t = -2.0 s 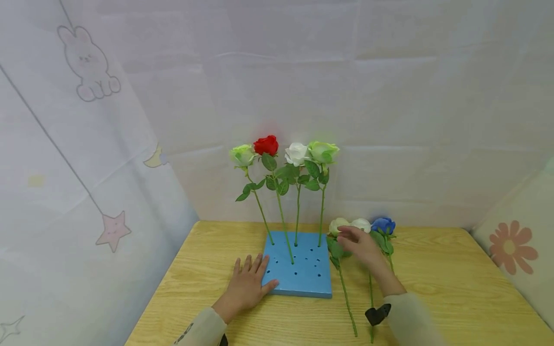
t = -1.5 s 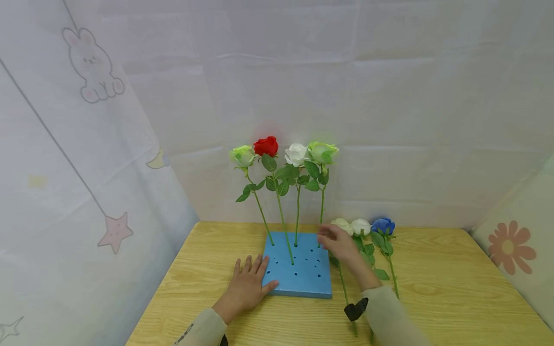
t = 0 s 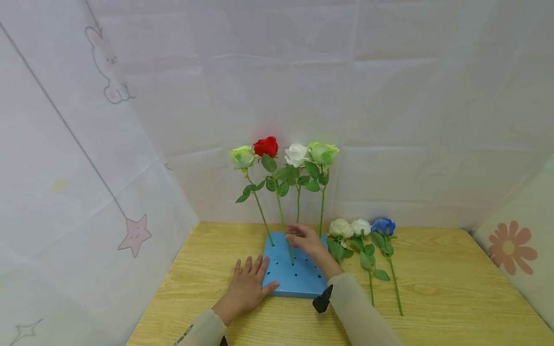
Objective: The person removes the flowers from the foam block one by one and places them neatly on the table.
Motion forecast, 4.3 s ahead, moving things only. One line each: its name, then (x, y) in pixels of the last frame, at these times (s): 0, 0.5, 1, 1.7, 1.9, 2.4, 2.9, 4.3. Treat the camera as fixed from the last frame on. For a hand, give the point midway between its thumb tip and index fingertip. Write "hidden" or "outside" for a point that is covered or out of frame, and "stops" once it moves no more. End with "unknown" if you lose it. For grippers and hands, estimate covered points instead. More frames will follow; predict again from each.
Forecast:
red rose: (277, 189) (277, 189) (276, 189) (275, 176) (276, 171) (293, 168) (318, 169) (381, 187)
right hand: (279, 231) (275, 231) (276, 232) (274, 222) (275, 219) (289, 218) (310, 221) (368, 237)

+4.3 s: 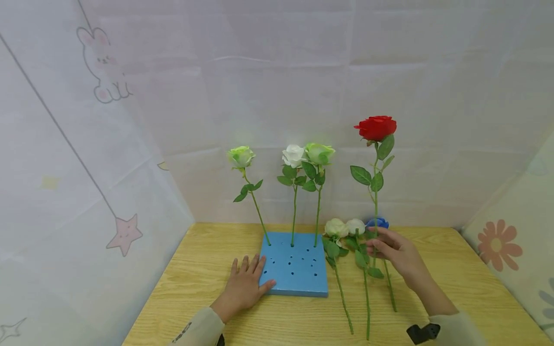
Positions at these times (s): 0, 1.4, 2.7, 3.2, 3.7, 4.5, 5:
red rose: (376, 186) (416, 217) (421, 251) (420, 255) (418, 259) (414, 264) (413, 264)
right hand: (363, 235) (406, 262) (423, 291) (424, 294) (419, 296) (421, 298) (422, 293)

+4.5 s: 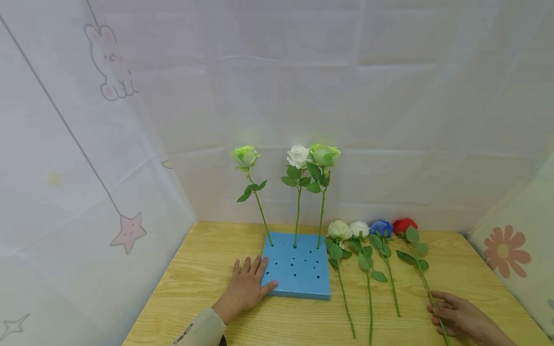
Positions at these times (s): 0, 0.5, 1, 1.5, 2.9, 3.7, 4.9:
right hand: (426, 303) (426, 298) (420, 283) (400, 268) (357, 239) (340, 226) (323, 218)

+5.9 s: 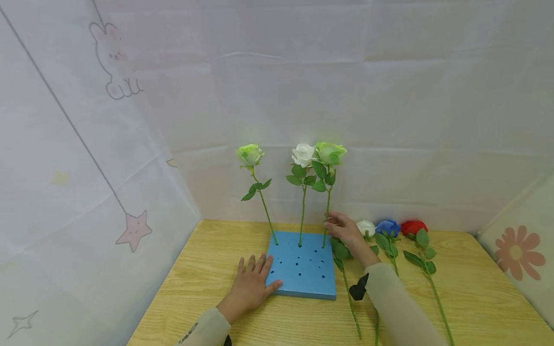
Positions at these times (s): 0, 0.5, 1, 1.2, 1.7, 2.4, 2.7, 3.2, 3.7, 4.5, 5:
large light green rose: (330, 189) (330, 189) (333, 188) (335, 184) (339, 180) (348, 183) (353, 187) (363, 198) (380, 206) (414, 218) (434, 226)
right hand: (319, 219) (317, 221) (318, 219) (318, 217) (322, 213) (334, 217) (340, 221) (353, 232) (368, 241) (403, 254) (426, 263)

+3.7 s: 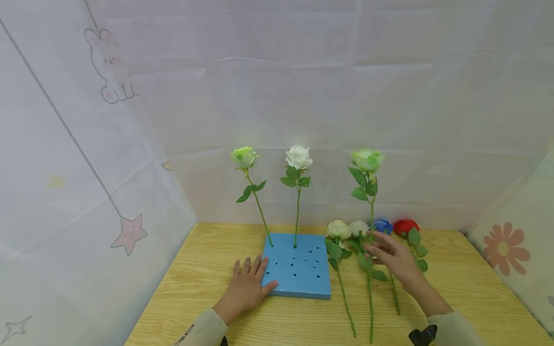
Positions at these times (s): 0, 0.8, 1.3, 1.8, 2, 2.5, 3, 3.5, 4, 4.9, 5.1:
large light green rose: (372, 206) (405, 217) (424, 224) (440, 235) (446, 238) (454, 251) (451, 258) (449, 264) (443, 265) stops
right hand: (361, 240) (395, 252) (418, 260) (432, 269) (436, 272) (450, 281) (450, 286) (448, 290) (444, 291) (445, 288) (446, 284)

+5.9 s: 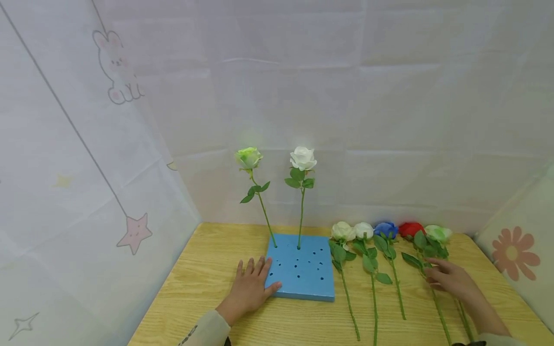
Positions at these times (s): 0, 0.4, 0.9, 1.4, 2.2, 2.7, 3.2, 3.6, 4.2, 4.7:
right hand: (418, 263) (394, 255) (371, 246) (353, 237) (332, 229) (320, 224) (310, 221) (303, 220) (295, 218) (292, 219)

